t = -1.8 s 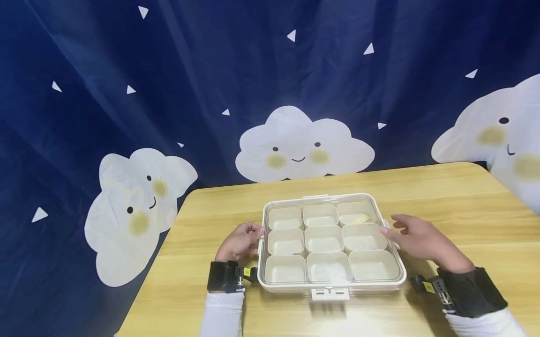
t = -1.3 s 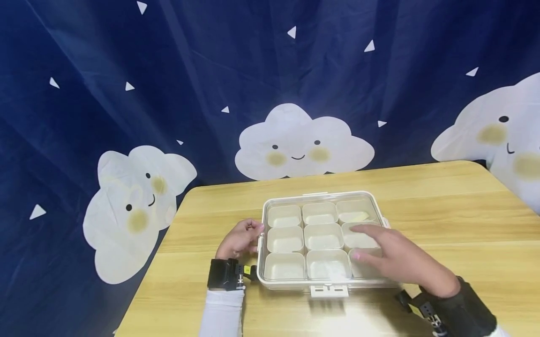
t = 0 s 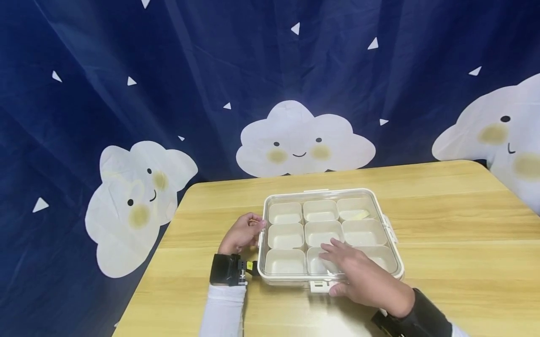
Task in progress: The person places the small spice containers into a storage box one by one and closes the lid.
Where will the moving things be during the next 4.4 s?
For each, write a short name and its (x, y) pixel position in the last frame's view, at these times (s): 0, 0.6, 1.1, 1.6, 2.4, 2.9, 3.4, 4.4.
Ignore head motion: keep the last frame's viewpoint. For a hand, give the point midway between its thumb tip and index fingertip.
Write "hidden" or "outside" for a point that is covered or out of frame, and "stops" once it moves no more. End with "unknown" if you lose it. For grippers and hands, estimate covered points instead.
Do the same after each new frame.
right hand: (325, 276) (325, 280) (323, 279) (319, 277) (318, 279) (318, 278) (317, 281) (340, 207)

